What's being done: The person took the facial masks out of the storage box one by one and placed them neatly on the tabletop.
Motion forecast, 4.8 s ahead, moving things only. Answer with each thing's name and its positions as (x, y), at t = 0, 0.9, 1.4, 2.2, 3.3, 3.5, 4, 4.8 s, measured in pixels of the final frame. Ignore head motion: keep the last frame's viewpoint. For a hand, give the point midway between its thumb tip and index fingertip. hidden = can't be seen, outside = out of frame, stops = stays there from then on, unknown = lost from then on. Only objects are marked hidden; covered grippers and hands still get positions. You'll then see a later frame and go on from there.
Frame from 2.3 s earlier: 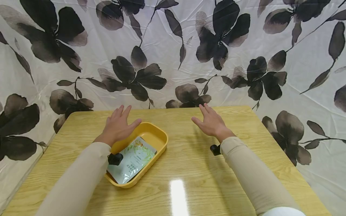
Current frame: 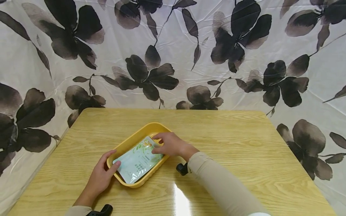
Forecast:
green facial mask packet: (138, 160) (137, 160) (137, 159) (136, 160) (135, 156) (140, 152) (161, 140) (195, 123)
right hand: (147, 144) (144, 151) (144, 150) (139, 152) (140, 153) (144, 150) (164, 140) (197, 125)

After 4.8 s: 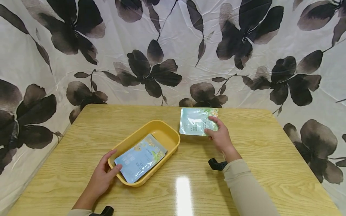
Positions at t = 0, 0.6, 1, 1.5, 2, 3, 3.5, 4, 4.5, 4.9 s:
right hand: (200, 124) (198, 125) (197, 125) (198, 124) (201, 123) (153, 135) (144, 147) stops

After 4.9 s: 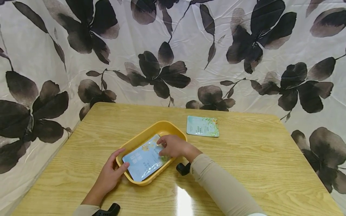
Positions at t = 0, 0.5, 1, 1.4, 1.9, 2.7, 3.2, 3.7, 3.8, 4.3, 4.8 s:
light blue mask packet with yellow flowers: (147, 158) (147, 158) (146, 158) (147, 159) (149, 157) (148, 156) (150, 157) (160, 146) (166, 142) (209, 126) (236, 126)
right hand: (153, 149) (152, 149) (152, 150) (153, 145) (154, 141) (150, 140) (146, 154) (161, 143) (168, 139) (210, 123) (235, 123)

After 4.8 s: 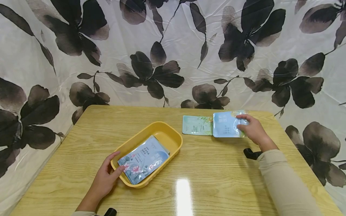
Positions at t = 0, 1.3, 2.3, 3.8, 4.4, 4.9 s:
right hand: (230, 121) (232, 123) (233, 118) (165, 130) (150, 144) (149, 147)

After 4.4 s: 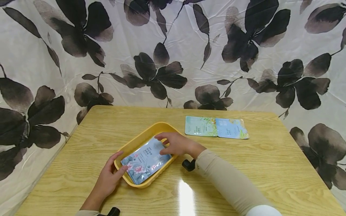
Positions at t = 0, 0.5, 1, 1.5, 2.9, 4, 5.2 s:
blue mask packet with pink flowers: (146, 160) (146, 159) (145, 160) (146, 160) (150, 153) (188, 133) (203, 145)
right hand: (153, 145) (152, 147) (148, 150) (146, 150) (150, 148) (189, 130) (202, 141)

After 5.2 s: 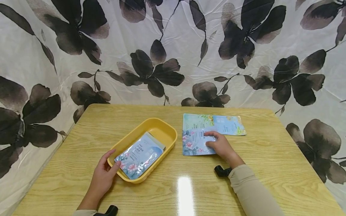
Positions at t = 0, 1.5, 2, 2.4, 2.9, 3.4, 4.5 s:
right hand: (200, 138) (204, 135) (207, 135) (204, 131) (180, 129) (151, 134) (141, 144)

